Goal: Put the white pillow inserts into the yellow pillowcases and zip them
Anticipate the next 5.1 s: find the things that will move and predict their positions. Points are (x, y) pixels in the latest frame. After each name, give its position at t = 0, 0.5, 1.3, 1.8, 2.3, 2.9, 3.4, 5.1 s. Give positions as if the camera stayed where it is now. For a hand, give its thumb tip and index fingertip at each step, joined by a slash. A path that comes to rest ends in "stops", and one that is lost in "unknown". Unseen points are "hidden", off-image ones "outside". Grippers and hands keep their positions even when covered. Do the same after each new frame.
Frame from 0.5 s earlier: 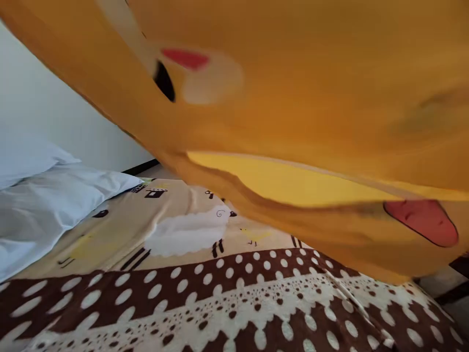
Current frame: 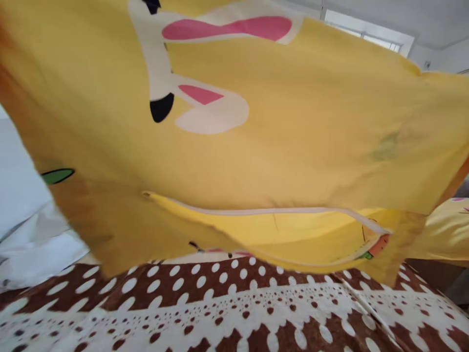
yellow rabbit-print pillowcase: hidden (242, 230) (251, 271) (251, 270) (253, 288) (253, 287) (256, 283) (251, 278)

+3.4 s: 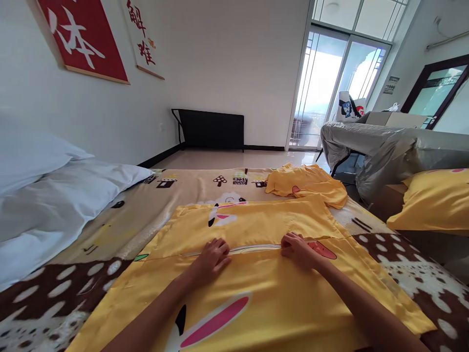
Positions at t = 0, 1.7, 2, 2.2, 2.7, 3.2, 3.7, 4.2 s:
left hand: (230, 256)/(227, 259) (226, 216)/(227, 213) (188, 215)/(192, 207) (240, 214)/(243, 205) (182, 220)/(184, 210) (192, 235)/(192, 226) (233, 263)/(238, 246) (216, 289)/(231, 264)
right hand: (285, 252)/(285, 252) (270, 214)/(269, 207) (310, 208)/(311, 201) (266, 211)/(263, 204) (313, 213)/(311, 208) (303, 225)/(303, 218) (265, 256)/(261, 241) (288, 275)/(285, 251)

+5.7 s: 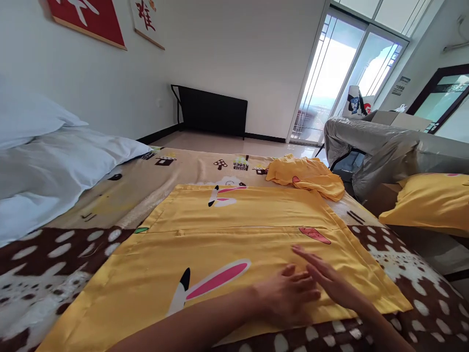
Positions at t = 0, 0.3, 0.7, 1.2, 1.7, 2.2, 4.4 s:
yellow rabbit-print pillowcase: (238, 246) (238, 246) (238, 246) (238, 246) (239, 243) (241, 240) (247, 232)
left hand: (314, 325)/(323, 295) outside/(310, 317) (275, 341)/(290, 339) (251, 223)/(255, 215) (254, 226)/(258, 211) (257, 214)/(251, 199) unknown
right hand: (307, 265)/(295, 250) (282, 267)/(272, 250) (324, 240)/(322, 229) (249, 240)/(246, 241) (250, 240)/(248, 237) (246, 251)/(247, 248) (241, 257)/(244, 263)

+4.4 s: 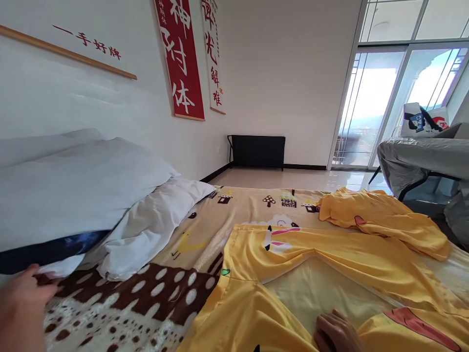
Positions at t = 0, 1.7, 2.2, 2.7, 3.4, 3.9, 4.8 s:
yellow rabbit-print pillowcase: (315, 288) (327, 332) stops
white pillow insert with navy side: hidden (234, 147) (335, 213) (342, 199) (318, 202) (350, 236) (376, 234)
right hand: (316, 329)/(323, 342) (392, 244)/(324, 229) unknown

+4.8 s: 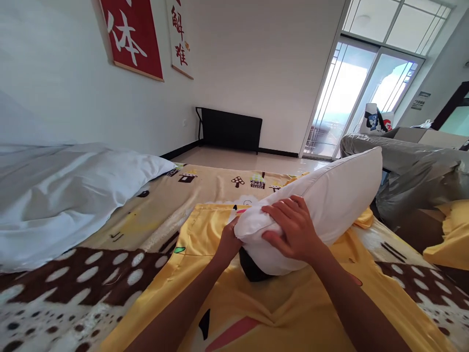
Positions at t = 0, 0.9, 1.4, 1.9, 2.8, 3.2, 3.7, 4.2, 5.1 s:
white pillow insert with navy side: (319, 210) (322, 205) (312, 202) (330, 194) (356, 241) (358, 246) (349, 239) (339, 224) (346, 235)
left hand: (252, 231)/(252, 220) (245, 230)/(245, 230) (243, 234)/(243, 230) (251, 224)/(262, 230) (280, 261)/(258, 216) (263, 246)/(265, 240) (261, 238)/(264, 233) (257, 229)/(258, 221) (265, 253)/(266, 239)
right hand: (263, 233)/(262, 214) (273, 248)/(261, 232) (264, 229)/(260, 225) (266, 217)/(269, 222) (280, 233)/(274, 230) (280, 235)/(268, 226) (300, 267)/(271, 225) (286, 230)/(264, 203) (291, 246)/(282, 234)

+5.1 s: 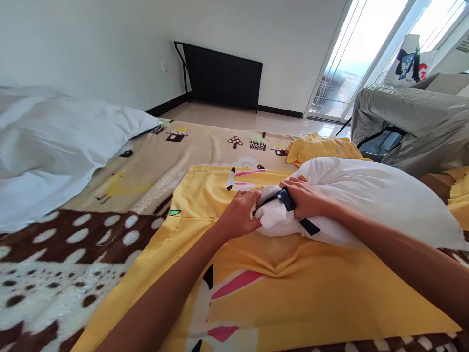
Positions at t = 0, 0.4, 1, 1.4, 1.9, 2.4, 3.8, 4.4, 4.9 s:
yellow rabbit-print pillowcase: (271, 256) (274, 262) (272, 244) (267, 262) (262, 271) (259, 278) (284, 272) (308, 279) (315, 287)
white pillow insert with navy side: (359, 200) (374, 207) (394, 200) (357, 226) (364, 229) (388, 238) (376, 220) stops
left hand: (264, 217)/(266, 202) (294, 285)/(279, 271) (301, 303)/(304, 265) (254, 285)/(246, 288) unknown
right hand: (293, 209)/(283, 197) (319, 204)/(313, 194) (297, 188)/(292, 180) (275, 214)/(268, 202) (271, 220)/(261, 198) (257, 230)/(253, 210) (272, 205)/(265, 195) (270, 204)/(260, 191) (272, 205)/(260, 193)

